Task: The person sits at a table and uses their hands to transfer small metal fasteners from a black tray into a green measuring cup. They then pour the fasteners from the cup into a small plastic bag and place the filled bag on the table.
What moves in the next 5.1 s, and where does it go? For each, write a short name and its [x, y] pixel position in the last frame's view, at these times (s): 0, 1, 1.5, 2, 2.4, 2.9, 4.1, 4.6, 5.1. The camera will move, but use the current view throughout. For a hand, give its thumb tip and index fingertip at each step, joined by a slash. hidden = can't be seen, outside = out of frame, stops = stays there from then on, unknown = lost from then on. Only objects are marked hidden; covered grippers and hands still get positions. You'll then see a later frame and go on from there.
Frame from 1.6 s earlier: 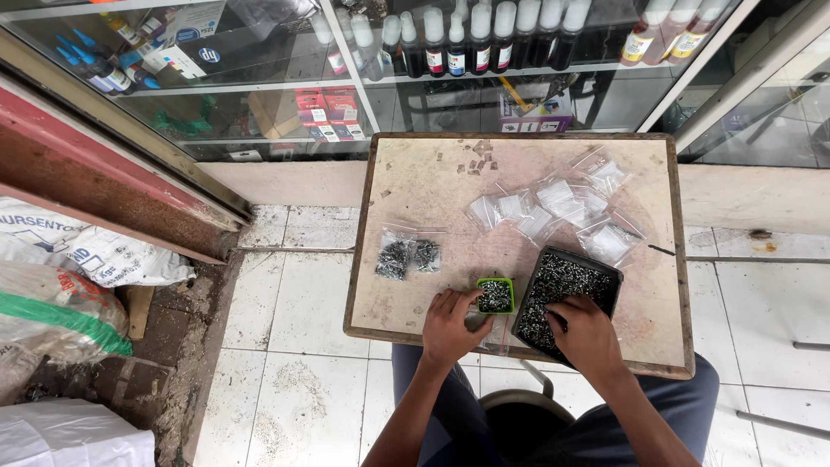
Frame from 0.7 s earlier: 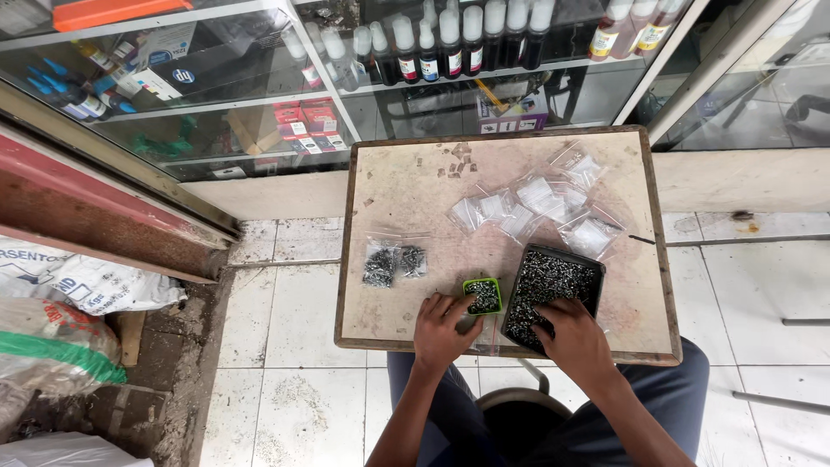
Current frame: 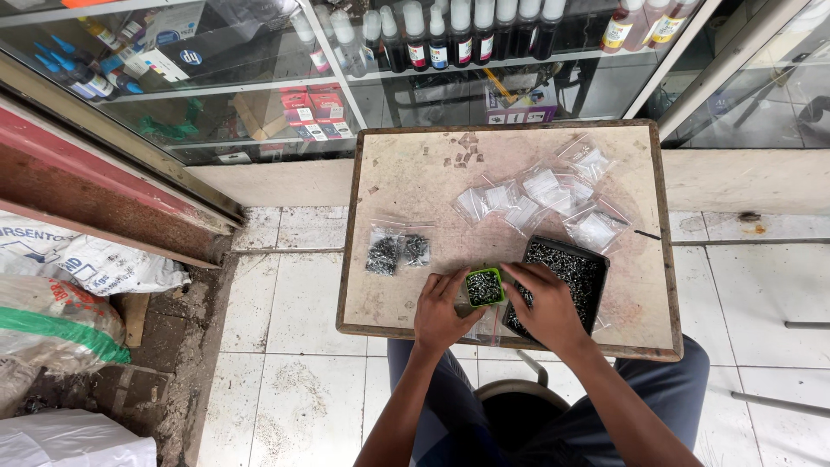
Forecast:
green measuring cup: [484, 287] [486, 248] [484, 251] stops
small clear plastic bag: [484, 328] [474, 321] [463, 305] [455, 306] [459, 308] [470, 287] [486, 278] [446, 292] [456, 282]
left hand: [485, 305]/[470, 269] [496, 343]/[487, 287] [476, 306]/[471, 286] [469, 298]/[464, 289] [473, 304]/[462, 303] [474, 286]/[473, 280] [499, 282]/[480, 283] [452, 287]/[441, 271] [464, 282]/[455, 258]
right hand: [508, 281]/[499, 263] [486, 271]/[487, 230] [482, 272]/[482, 232] [513, 212]/[503, 203] [500, 228]/[501, 219] [479, 261]/[491, 235] [495, 260]/[502, 263] [487, 266]/[486, 232] [486, 271]/[483, 233]

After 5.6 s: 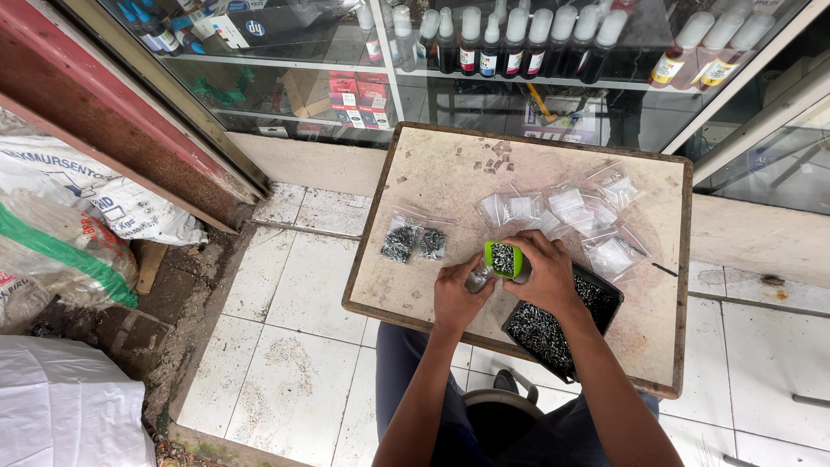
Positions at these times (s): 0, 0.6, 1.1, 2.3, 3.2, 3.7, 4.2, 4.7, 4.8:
right hand: [507, 278]/[502, 241] [508, 277]/[497, 245] [510, 275]/[492, 249] [511, 269]/[485, 257] [509, 273]/[496, 237] [512, 273]/[491, 245] [512, 270]/[486, 243] [515, 272]/[496, 236] [516, 273]/[496, 237]

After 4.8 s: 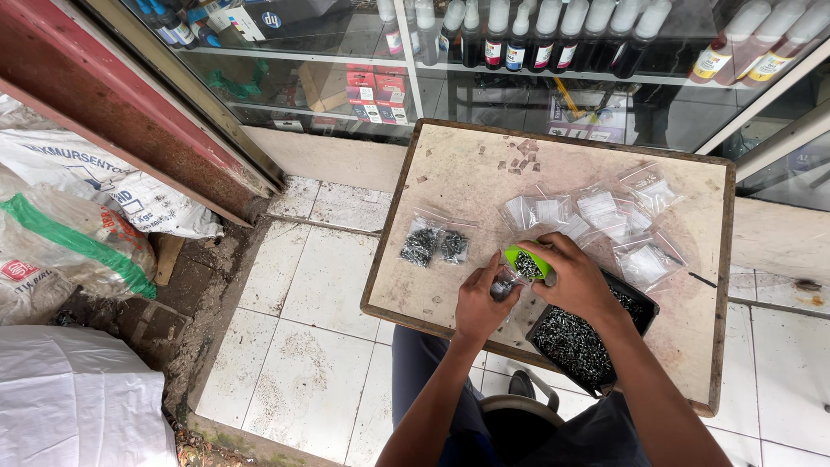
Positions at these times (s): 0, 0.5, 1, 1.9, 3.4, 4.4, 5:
green measuring cup: [527, 262] [521, 257] [520, 258] [542, 255] [518, 264] [556, 242] [554, 239]
small clear plastic bag: [502, 285] [503, 285] [504, 285] [514, 284] [509, 284] [490, 279] [487, 275]
left hand: [520, 287]/[500, 253] [520, 286]/[496, 249] [521, 286]/[496, 247] [532, 289]/[513, 264] [520, 284]/[493, 246] [501, 278]/[475, 244] [499, 272]/[494, 259]
right hand: [541, 281]/[522, 244] [543, 279]/[507, 247] [543, 279]/[506, 246] [556, 276]/[547, 233] [540, 275]/[512, 266] [560, 265]/[554, 233] [525, 266]/[517, 265]

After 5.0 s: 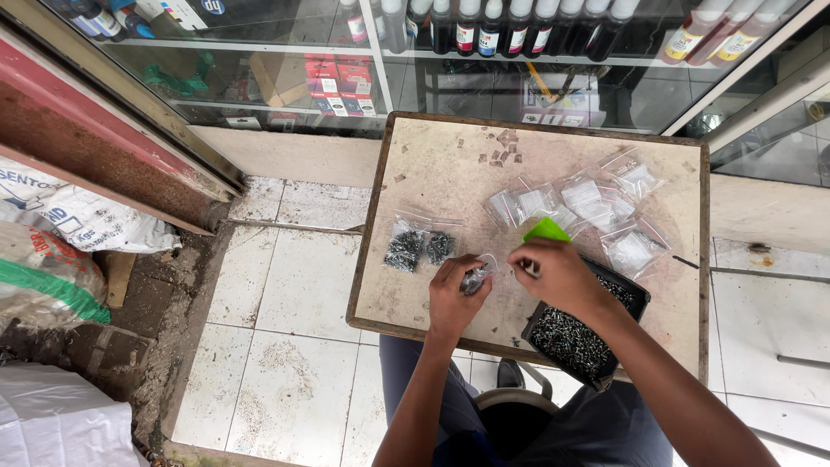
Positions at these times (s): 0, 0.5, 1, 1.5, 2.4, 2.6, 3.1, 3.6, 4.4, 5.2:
black tray of metal fasteners: [585, 322] [584, 315] [593, 298] [600, 291] stops
left hand: [489, 273]/[483, 262] [510, 312]/[501, 288] [514, 348]/[515, 338] [496, 344]/[505, 347] [474, 322]/[478, 320] [491, 324]/[491, 319] [538, 322]/[547, 314] [481, 318]/[481, 312] [522, 313]/[518, 295] [493, 275]/[470, 245]
right hand: [515, 266]/[508, 266] [527, 331]/[526, 302] [571, 350]/[574, 339] [529, 367]/[529, 357] [508, 330]/[508, 329] [519, 332]/[512, 328] [524, 281]/[507, 277] [489, 315]/[483, 301] [513, 293]/[513, 300] [490, 255]/[480, 261]

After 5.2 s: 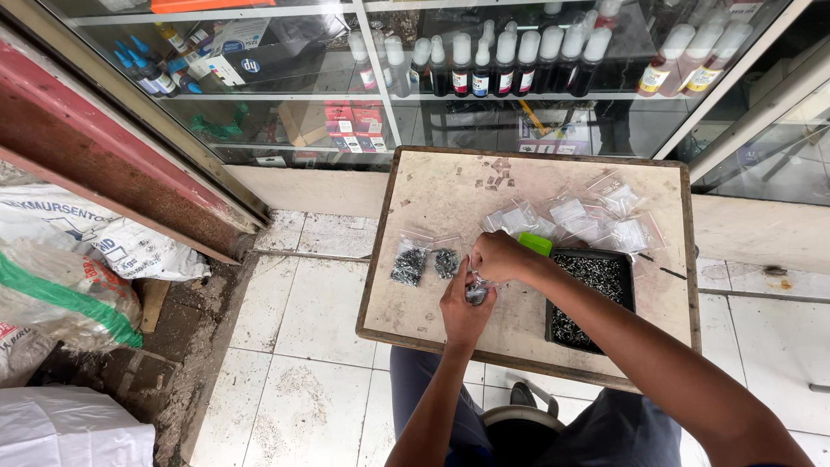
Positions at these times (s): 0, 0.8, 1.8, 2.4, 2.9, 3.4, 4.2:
small clear plastic bag: [476, 289] [486, 292] [500, 304] stops
left hand: [489, 287]/[466, 259] [498, 293]/[485, 261] [507, 307]/[512, 274] [509, 308]/[511, 275] stops
right hand: [483, 266]/[475, 274] [552, 256]/[529, 245] [567, 302]/[561, 298] [576, 295]/[569, 288] [519, 293]/[510, 285] [516, 286]/[509, 278] [517, 287]/[506, 279]

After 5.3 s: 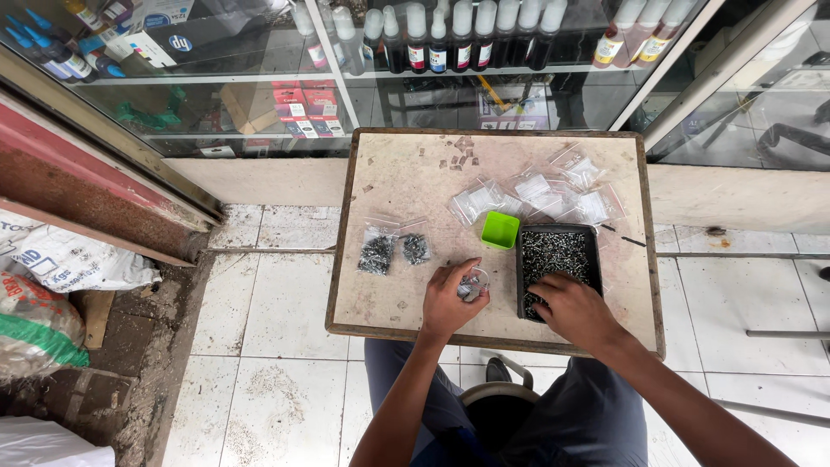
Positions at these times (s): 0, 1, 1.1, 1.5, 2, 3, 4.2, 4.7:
right hand: [535, 306]/[532, 294] [540, 277]/[537, 274] [538, 276]/[534, 270] [492, 272]/[487, 267] [493, 273]/[483, 271] [538, 291]/[535, 292] [532, 252]/[521, 244] [535, 300]/[530, 299]

